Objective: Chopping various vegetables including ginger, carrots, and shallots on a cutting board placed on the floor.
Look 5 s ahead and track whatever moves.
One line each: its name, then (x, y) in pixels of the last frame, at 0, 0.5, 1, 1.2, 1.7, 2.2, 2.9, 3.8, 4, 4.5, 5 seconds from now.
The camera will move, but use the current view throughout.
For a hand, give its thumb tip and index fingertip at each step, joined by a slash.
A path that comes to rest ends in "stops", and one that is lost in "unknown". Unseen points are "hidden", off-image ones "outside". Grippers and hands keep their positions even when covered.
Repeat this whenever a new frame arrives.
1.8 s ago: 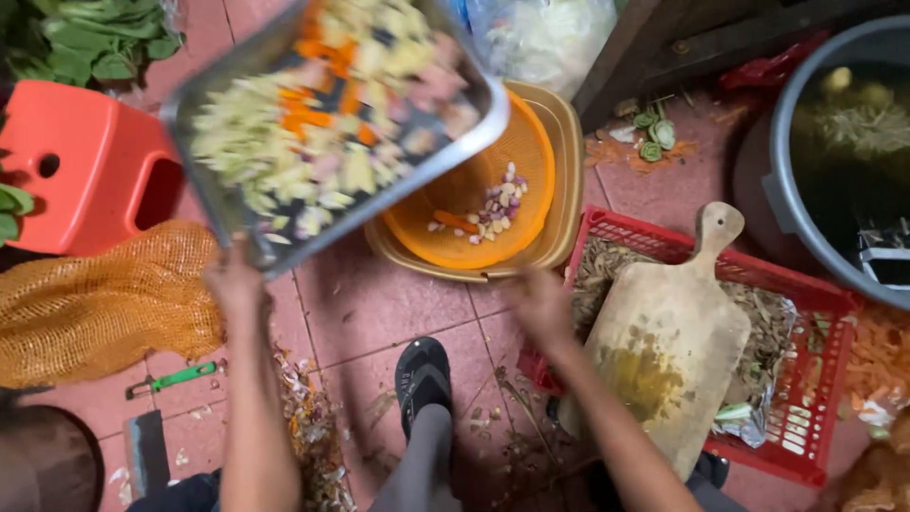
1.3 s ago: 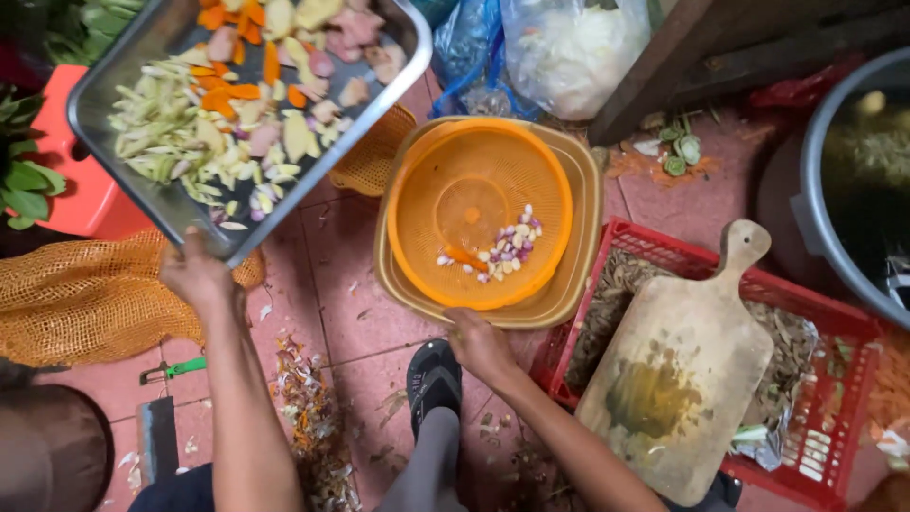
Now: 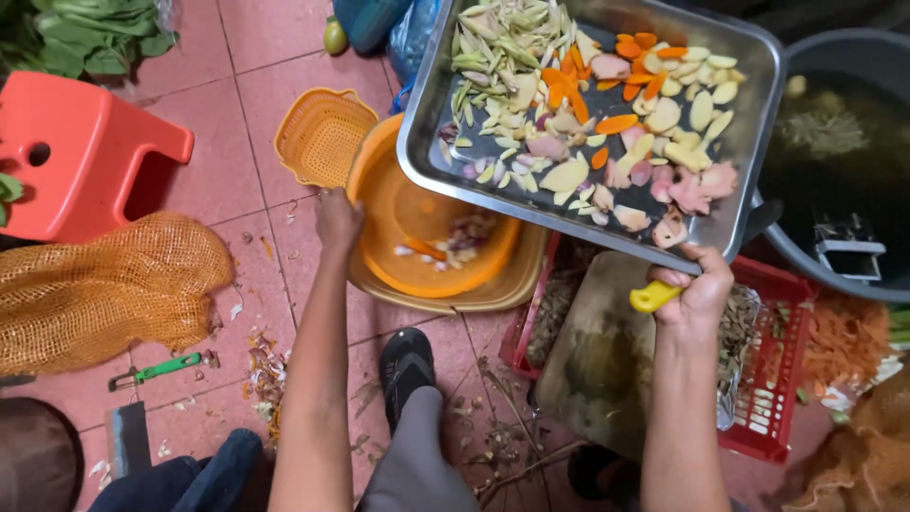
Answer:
metal tray of sliced vegetables: (590, 121) (654, 152) (472, 227) (472, 222) (519, 210) stops
round orange colander: (434, 210) (235, 163) (120, 165) (116, 155) (338, 153) (770, 323) (820, 329) stops
yellow-handled knife: (704, 260) (745, 295) (535, 313) (535, 326) (607, 329) outside outside (716, 474) (665, 435) (665, 404) (628, 380)
small orange carrot: (424, 249) (424, 249) (424, 249) (424, 249) (424, 249) (424, 249) (424, 249) (561, 305) (569, 315) (576, 327) (589, 313)
left hand: (359, 202)/(343, 198) (113, 216)/(103, 223) outside/(6, 252) outside/(5, 244) (191, 200)/(193, 218) (689, 240)/(667, 235) (791, 303)/(830, 288) (587, 332)/(580, 312) (590, 337)/(582, 316) (593, 353)/(587, 335) (603, 338)/(601, 330)
right hand: (694, 242)/(689, 235) (733, 273)/(730, 265) (545, 274)/(542, 272) (544, 271)/(540, 287) (584, 324)/(594, 311) outside outside (631, 439)/(647, 438) (661, 426)/(695, 420) (651, 406)/(666, 397) (622, 408)/(648, 380)

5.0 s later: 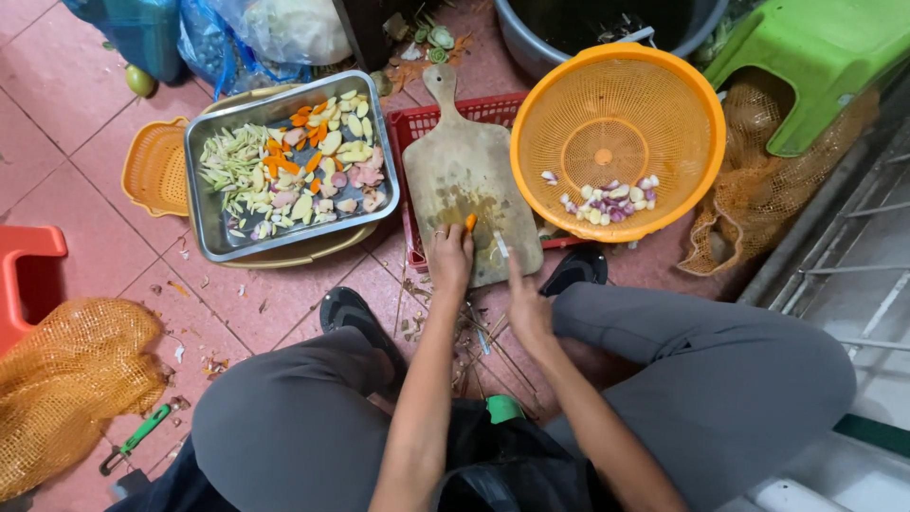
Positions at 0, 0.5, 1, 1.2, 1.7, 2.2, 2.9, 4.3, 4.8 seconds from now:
yellow-handled knife: (508, 259) (477, 249) (476, 247) (477, 246) (477, 245) (472, 237) (475, 238) (467, 242) (501, 243)
small orange carrot: (469, 225) (463, 222) (459, 224) (462, 224) (462, 243) (459, 244) (460, 245) (444, 231) (463, 237)
left hand: (467, 236)/(463, 230) (465, 235)/(462, 230) (461, 236)/(457, 230) (463, 236)/(460, 232) (464, 235)/(460, 229) (465, 237)/(462, 230) (466, 238)/(463, 229) (451, 247)/(438, 234) (467, 242)/(457, 227)
right hand: (514, 283)/(522, 250) (500, 293)/(483, 251) (492, 272)/(478, 228) (506, 297)/(487, 257) (500, 280)/(483, 236) (499, 275)/(481, 232) (500, 274)/(484, 234) (493, 274)/(477, 236) (503, 284)/(510, 254)

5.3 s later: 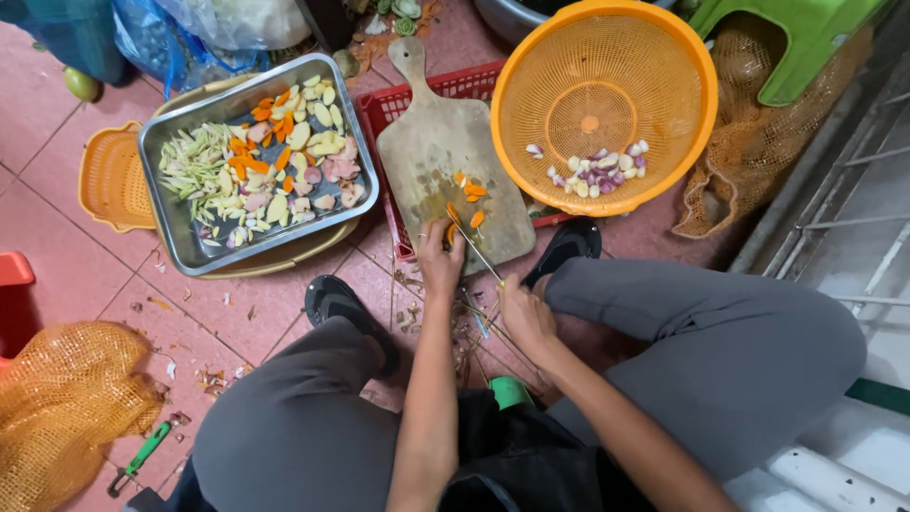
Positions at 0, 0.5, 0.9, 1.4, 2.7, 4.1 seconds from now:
yellow-handled knife: (485, 262) (485, 261) (473, 237) (474, 239) (482, 254) (482, 240)
right hand: (498, 287)/(513, 288) (498, 287)/(512, 288) (483, 260)/(498, 258) (487, 265)/(501, 262) (494, 276)/(509, 275) (496, 268)/(509, 269)

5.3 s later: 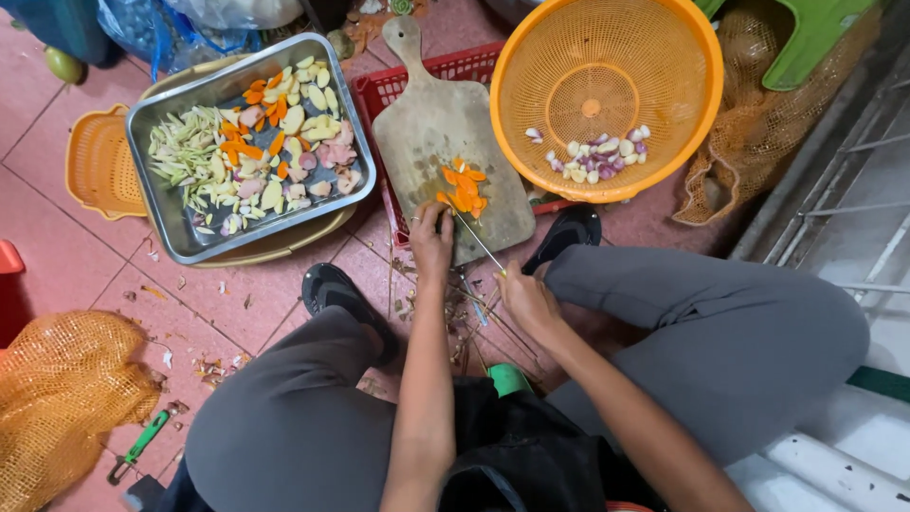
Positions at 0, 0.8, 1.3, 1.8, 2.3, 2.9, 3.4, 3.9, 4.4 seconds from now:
yellow-handled knife: (483, 249) (482, 245) (484, 239) (489, 244) (475, 235) (530, 205) (537, 180) (539, 181) (527, 187)
pile of orange carrot slices: (464, 188) (464, 188) (464, 188) (464, 188) (464, 188) (468, 184) (468, 188) (270, 110) (268, 120)
left hand: (447, 212)/(443, 205) (448, 213)/(443, 206) (446, 213)/(442, 207) (448, 211)/(443, 205) (446, 213)/(442, 208) (497, 211)/(485, 178) (473, 189)/(467, 177) (271, 91)/(256, 99) (484, 186)/(478, 155)
right hand: (497, 273)/(512, 274) (495, 269)/(510, 269) (496, 262)/(513, 264) (502, 271)/(519, 271) (489, 258)/(503, 261) (535, 228)/(547, 231) (546, 219)/(551, 236) (546, 216)/(547, 228) (536, 221)/(541, 239)

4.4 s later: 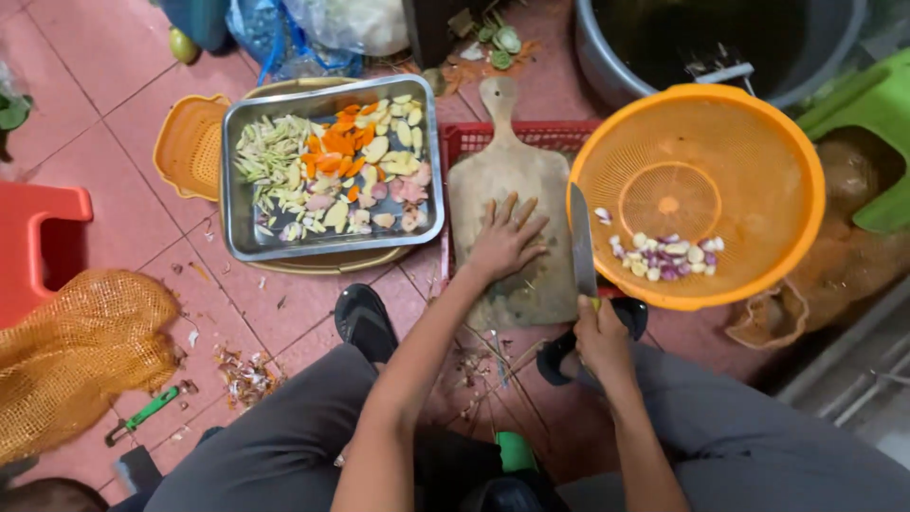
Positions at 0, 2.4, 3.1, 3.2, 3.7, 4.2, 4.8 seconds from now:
yellow-handled knife: (583, 263) (831, 285) outside outside outside outside outside
handful of shallots and garlic: hidden hidden hidden hidden (722, 223) (681, 214) (645, 218)
left hand: (540, 248)/(542, 217) outside (501, 214)/(506, 193) (506, 214)/(513, 197) (721, 256)/(724, 206) (698, 227)/(689, 202) (657, 234)/(656, 222)
right hand: (582, 301)/(582, 319) (774, 357)/(740, 359) outside outside outside outside outside

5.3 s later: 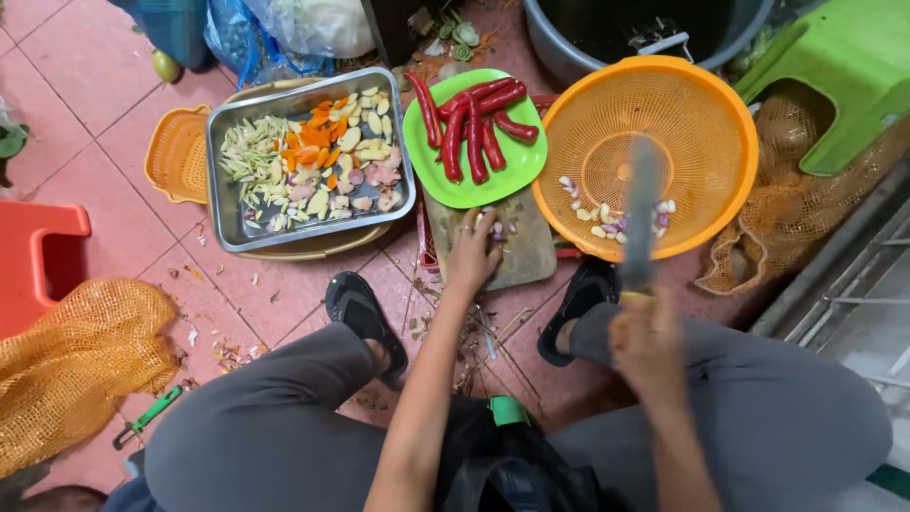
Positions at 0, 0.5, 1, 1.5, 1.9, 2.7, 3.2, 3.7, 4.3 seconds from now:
yellow-handled knife: (638, 242) (527, 268) (478, 266) (471, 264) (475, 264) (469, 259) (480, 257) (477, 264) (487, 280)
left hand: (497, 245)/(491, 214) (453, 250)/(446, 235) (446, 253)/(446, 246) (452, 247)/(452, 242) (452, 249)/(452, 243) (449, 254)/(446, 247) (457, 248)/(457, 241) (458, 248)/(459, 239) (456, 241)/(454, 233)
right hand: (638, 295)/(626, 295) (537, 302)/(546, 295) (497, 306)/(498, 282) (496, 318)/(483, 275) (500, 313)/(491, 272) (494, 312)/(483, 268) (502, 314)/(492, 270) (504, 319)/(491, 275) (510, 328)/(504, 286)

